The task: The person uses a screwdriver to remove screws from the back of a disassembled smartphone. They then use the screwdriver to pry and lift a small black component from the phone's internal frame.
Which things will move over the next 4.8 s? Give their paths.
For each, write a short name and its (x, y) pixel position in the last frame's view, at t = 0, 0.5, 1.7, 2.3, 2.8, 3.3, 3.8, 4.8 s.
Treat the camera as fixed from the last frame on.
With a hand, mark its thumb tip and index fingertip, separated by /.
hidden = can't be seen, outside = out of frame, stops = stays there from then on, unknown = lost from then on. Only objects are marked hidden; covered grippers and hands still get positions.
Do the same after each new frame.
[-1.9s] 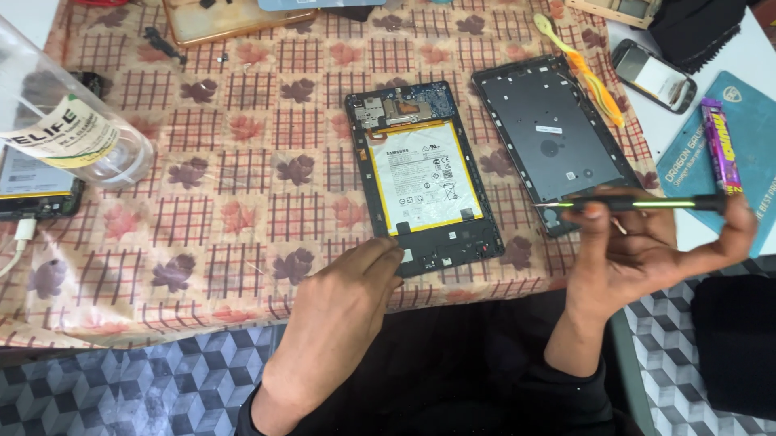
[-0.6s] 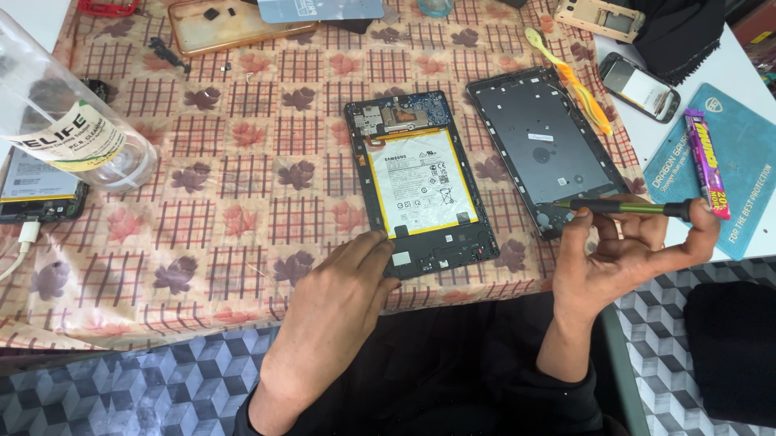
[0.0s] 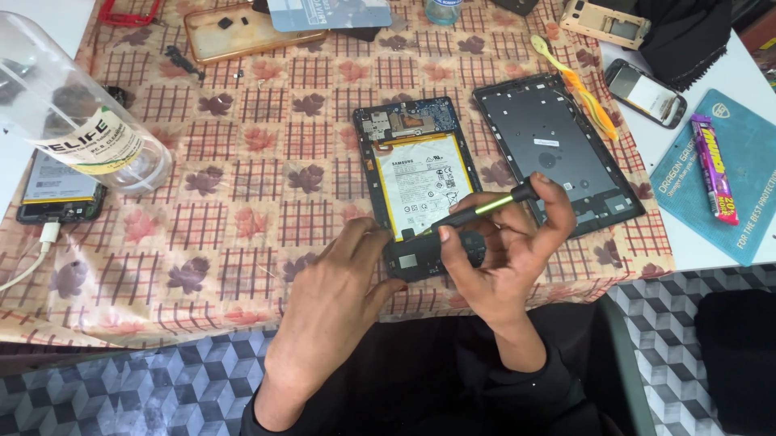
black and green precision screwdriver: (475, 212) (443, 213) (448, 216) (449, 216) (445, 225) (445, 226) (445, 226) (417, 218)
right hand: (445, 228)/(529, 184) (424, 229)/(492, 177) (425, 234)/(499, 181) (427, 236)/(500, 185) (427, 242)/(492, 200) (427, 245)/(489, 204) (427, 245)/(488, 205) (411, 233)/(447, 195)

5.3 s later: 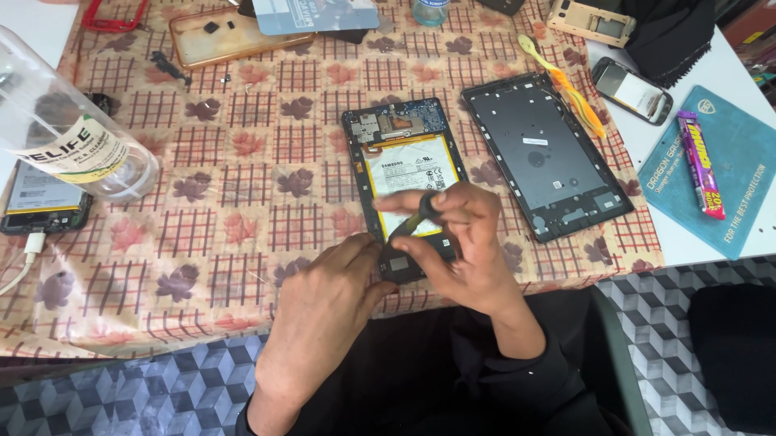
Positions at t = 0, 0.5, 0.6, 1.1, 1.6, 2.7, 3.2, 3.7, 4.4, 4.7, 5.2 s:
black and green precision screwdriver: (411, 224) (413, 255) (413, 249) (561, 239) (513, 295) (666, 259) (646, 184) (642, 194) (652, 190) (651, 189) (628, 204)
opened tablet with exposed white battery: (413, 189) (413, 189) (413, 189) (418, 192) (408, 197) (356, 194) (393, 221) stops
left hand: (389, 288)/(375, 250) (388, 289)/(374, 254) (395, 289)/(375, 250) (395, 286)/(374, 251) (388, 276)/(366, 234) (413, 253)/(407, 224) (442, 278)/(442, 265) (448, 278)/(447, 263) (452, 280)/(454, 254) (453, 281)/(453, 256) (452, 284)/(459, 260)
right hand: (398, 242)/(440, 201) (389, 260)/(433, 243) (395, 259)/(438, 238) (532, 238)/(610, 243) (477, 296)/(547, 307) (623, 256)/(741, 283) (609, 192)/(715, 192) (606, 196)/(712, 195) (625, 198)/(726, 195) (623, 199)/(724, 194) (594, 212)/(710, 209)

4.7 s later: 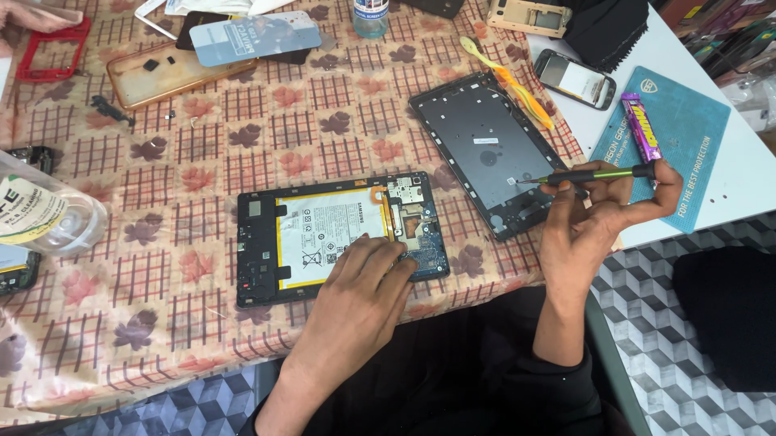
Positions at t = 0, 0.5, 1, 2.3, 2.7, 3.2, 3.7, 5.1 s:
black and green precision screwdriver: (590, 176) (570, 194) (495, 210) (587, 175) (585, 172) (567, 170) (500, 175) (493, 170)
opened tablet with exposed white battery: (342, 239) (342, 239) (342, 239) (342, 239) (342, 239) (343, 242) (329, 253) (328, 253)
left hand: (409, 289)/(407, 264) (409, 292)/(414, 267) (409, 291)/(411, 266) (408, 290)/(417, 266) (409, 289)/(415, 267) (408, 299)/(414, 274) (412, 328)/(408, 279) (412, 326)/(407, 276)
right hand: (569, 188)/(653, 176) (541, 204)/(643, 191) (484, 229)/(547, 167) (565, 192)/(647, 170) (563, 190)/(644, 167) (536, 178)/(638, 166) (480, 189)/(550, 156) (465, 178)/(543, 141)

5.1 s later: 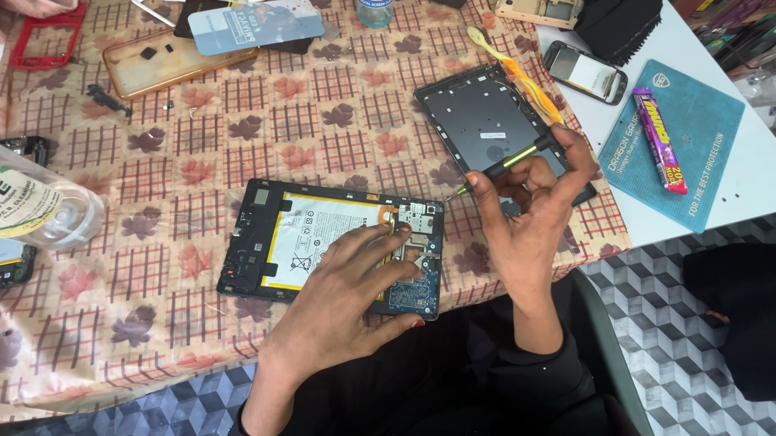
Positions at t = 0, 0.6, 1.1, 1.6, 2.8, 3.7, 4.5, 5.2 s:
black and green precision screwdriver: (503, 165) (505, 167) (502, 175) (476, 201) (477, 206) (513, 177) (489, 178) (462, 166)
left hand: (417, 324)/(412, 273) (418, 325)/(412, 274) (419, 304)/(410, 261) (421, 265)/(412, 244) unknown
right hand: (473, 173)/(556, 136) (477, 173)/(559, 138) (479, 183)/(556, 144) (466, 217)/(529, 151) (465, 222)/(527, 157) (491, 186)/(569, 159) (476, 191)/(536, 156) (459, 176)/(493, 130)

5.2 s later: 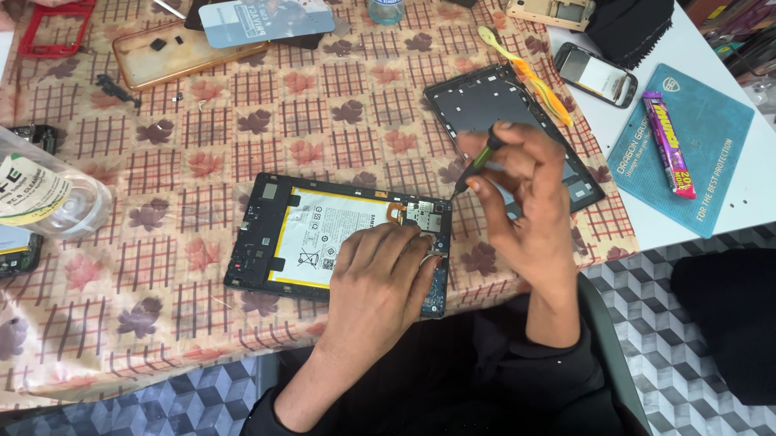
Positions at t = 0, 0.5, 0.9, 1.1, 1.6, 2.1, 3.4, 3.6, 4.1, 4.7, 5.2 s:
black and green precision screwdriver: (475, 163) (475, 174) (478, 164) (478, 177) (467, 178) (478, 163) (452, 178) (425, 193) (594, 102) (531, 67) (525, 73)
opened tablet with exposed white battery: (339, 245) (339, 245) (339, 245) (339, 245) (339, 245) (339, 245) (339, 245) (337, 246) (337, 240) (344, 219) (345, 221)
left hand: (433, 261)/(425, 241) (432, 262)/(424, 242) (433, 261)/(425, 241) (432, 262)/(425, 241) (432, 261)/(423, 241) (434, 263)/(425, 241) (473, 315)/(424, 229) (465, 312)/(419, 235) (412, 329)/(420, 259) (416, 308)/(413, 269) (433, 314)/(414, 272)
right hand: (471, 174)/(509, 128) (456, 175)/(510, 141) (458, 167)/(507, 134) (454, 176)/(516, 138) (453, 188)/(492, 155) (458, 176)/(513, 135) (446, 196)/(466, 158) (413, 203)/(431, 185) (565, 120)/(670, 62) (516, 92)/(571, 25) (511, 96)/(563, 29)

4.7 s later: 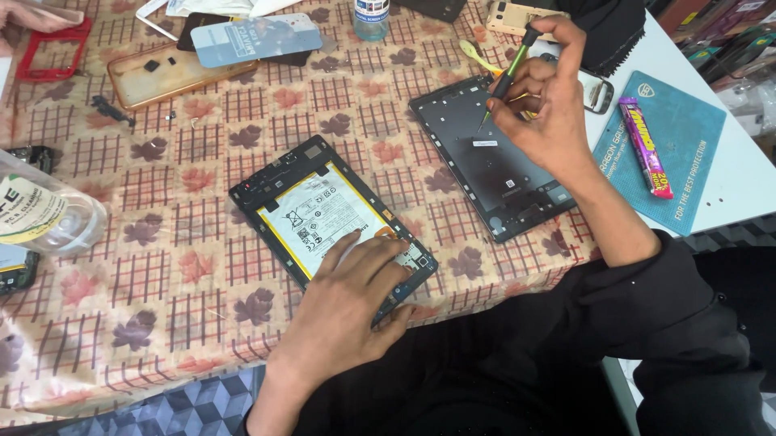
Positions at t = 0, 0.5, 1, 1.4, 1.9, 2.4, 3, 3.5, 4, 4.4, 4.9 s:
black and green precision screwdriver: (508, 76) (503, 82) (503, 82) (506, 78) (442, 159) (432, 178) (428, 181) (428, 180) (417, 191) stops
left hand: (406, 312)/(402, 274) (423, 317)/(403, 277) (423, 323)/(409, 265) (413, 314)/(410, 264) (414, 308)/(412, 265) (415, 300)/(410, 261) (412, 300)/(410, 260) (405, 291)/(406, 261) (403, 279)/(401, 263) stops
right hand: (496, 101)/(542, 36) (492, 104)/(536, 40) (491, 105)/(536, 39) (494, 100)/(545, 36) (430, 184)/(459, 94) (421, 205)/(437, 116) (417, 208)/(432, 118) (423, 207)/(432, 119) (414, 217)/(417, 129) (416, 216)/(422, 126) (416, 217)/(425, 127)

